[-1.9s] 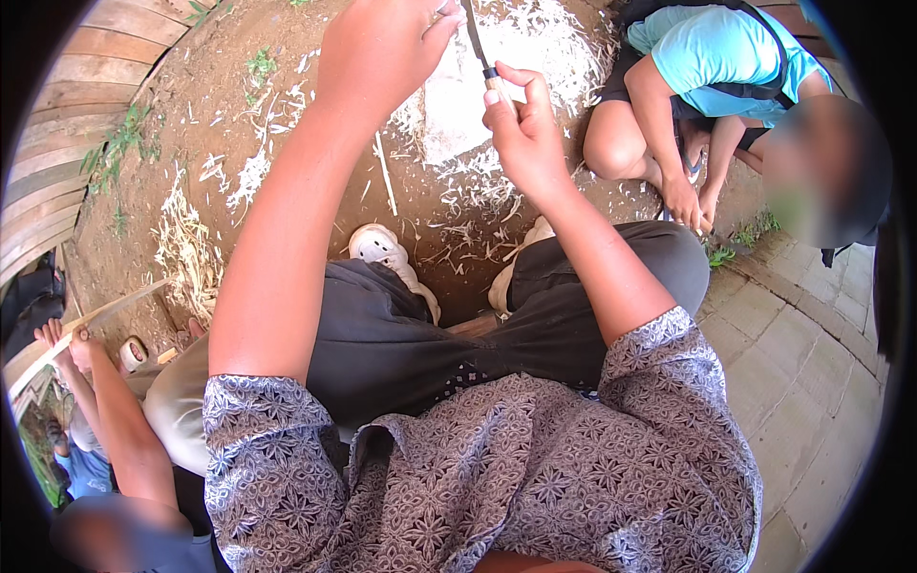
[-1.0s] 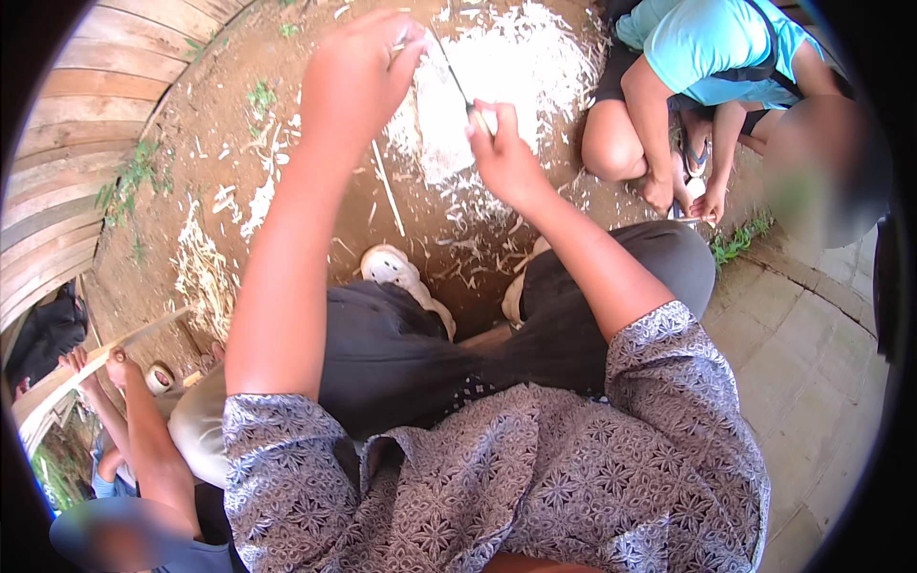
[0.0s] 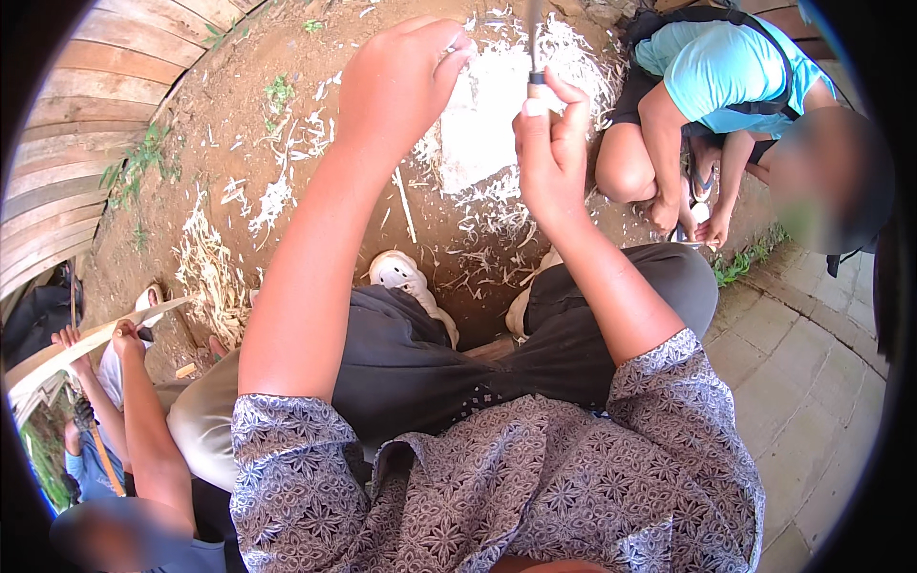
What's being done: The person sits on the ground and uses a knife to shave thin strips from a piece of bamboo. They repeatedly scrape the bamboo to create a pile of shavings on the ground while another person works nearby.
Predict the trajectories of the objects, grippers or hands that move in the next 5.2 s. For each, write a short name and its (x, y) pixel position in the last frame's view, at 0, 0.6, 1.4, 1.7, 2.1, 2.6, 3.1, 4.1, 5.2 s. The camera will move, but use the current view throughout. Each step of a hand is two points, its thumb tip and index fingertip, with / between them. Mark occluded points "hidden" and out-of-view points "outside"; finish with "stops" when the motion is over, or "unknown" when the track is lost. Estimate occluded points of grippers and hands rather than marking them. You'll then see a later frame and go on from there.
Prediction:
knife with pale wooden handle: (536, 69) (515, 87) (561, 57) (527, 72) (530, 68) (505, 107) (513, 72) (502, 87) (523, 68)
left hand: (465, 55)/(459, 45) (470, 59)/(465, 50) (453, 48)/(443, 47) (461, 49)/(453, 43) (449, 49)/(441, 44) (468, 47)/(460, 42) (455, 46)/(448, 42) (452, 42)/(443, 38) (427, 45)/(420, 39)
right hand: (520, 112)/(533, 92) (512, 116)/(523, 94) (552, 96)/(562, 66) (531, 98)/(533, 87) (529, 102)/(530, 80) (502, 126)/(512, 109) (513, 103)/(518, 82) (505, 112)/(512, 100) (519, 84)/(522, 66)

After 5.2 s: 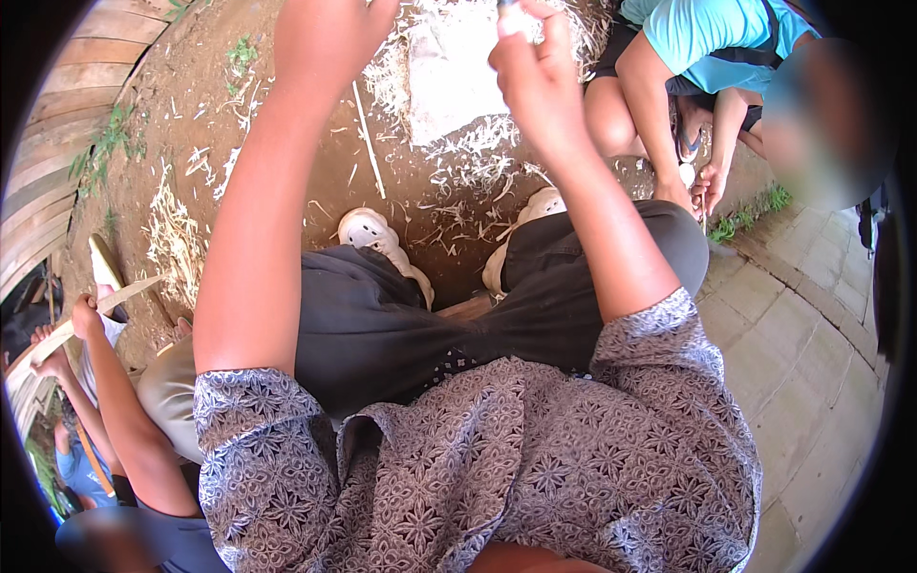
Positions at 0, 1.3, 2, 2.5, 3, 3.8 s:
knife with pale wooden handle: (507, 9) (489, 64) (483, 62) (509, 16) (479, 75) (495, 13)
left hand: outside outside outside outside (437, 2)/outside outside
right hand: (502, 24)/(506, 8) (489, 71)/(498, 62) (486, 84)/(492, 76) (501, 55)/(498, 32) (479, 94)/(480, 85) (493, 54)/(491, 18)

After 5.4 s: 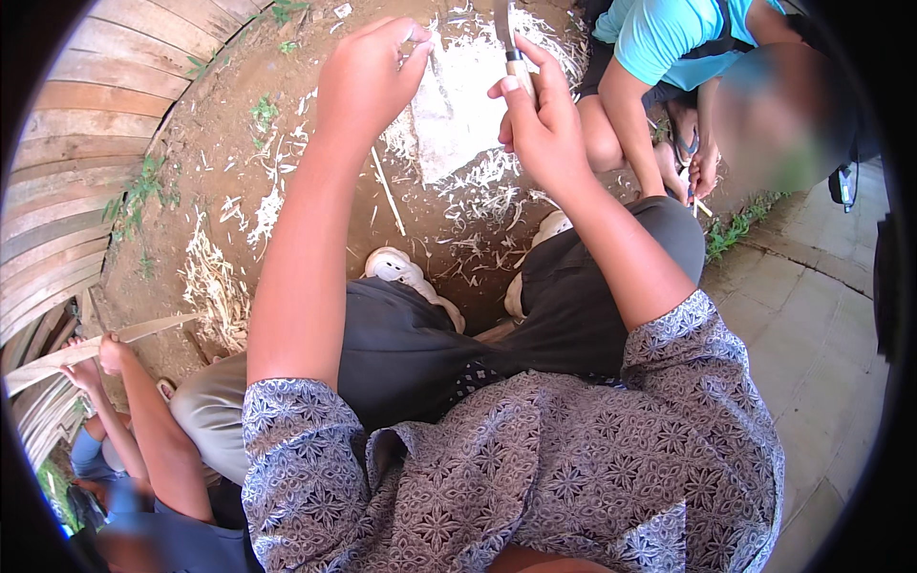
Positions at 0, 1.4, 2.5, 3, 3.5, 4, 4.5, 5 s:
knife with pale wooden handle: (512, 50) (457, 101) (478, 76) (448, 95) (466, 111) (468, 88) (474, 75) (467, 72)
thin bamboo strip: (436, 57) (425, 80) (411, 86) (416, 81) (435, 89) (432, 105) (423, 107) (438, 95)
left hand: (424, 48)/(422, 36) (418, 58)/(421, 51) (396, 61)/(397, 58) (380, 56)/(381, 53) (409, 60)/(411, 55) (414, 65)/(413, 60) (403, 68)/(405, 63) (417, 60)/(418, 53)
right hand: (497, 88)/(501, 54) (473, 118)/(477, 90) (461, 105)/(471, 78) (447, 118)/(455, 98) (469, 123)/(480, 121) (466, 105)/(478, 112) (460, 82)/(474, 92) (465, 113)/(480, 118)

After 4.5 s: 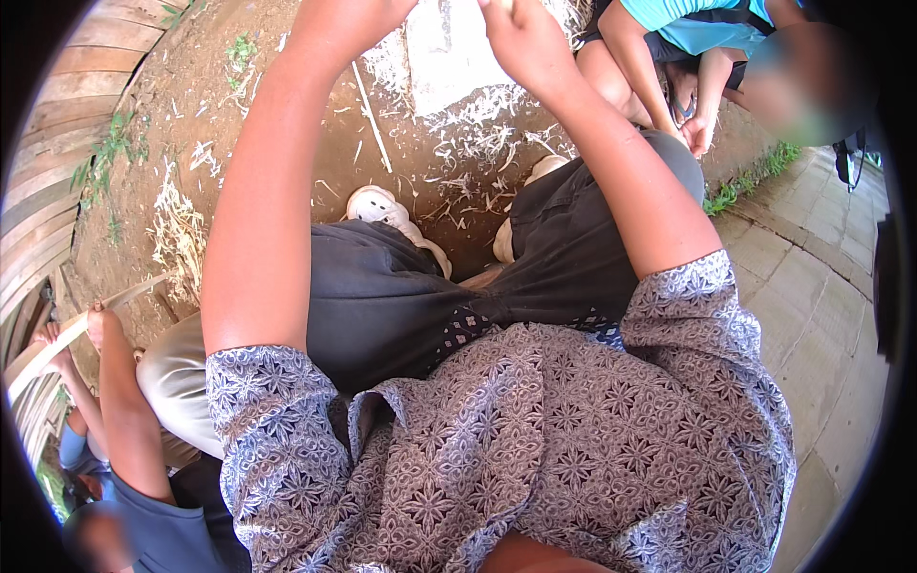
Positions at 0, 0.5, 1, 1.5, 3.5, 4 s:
knife with pale wooden handle: (494, 4) (487, 1) outside (493, 25) (460, 33) (477, 22)
thin bamboo strip: (444, 21) (463, 11) outside outside hidden hidden
left hand: outside outside outside outside (479, 5)/outside (471, 18)/outside
right hand: (480, 8)/(490, 23) (478, 42)/(491, 52) (475, 20)/(492, 34) (497, 45)/(499, 37) (461, 34)/(468, 25) (457, 38)/(461, 26)

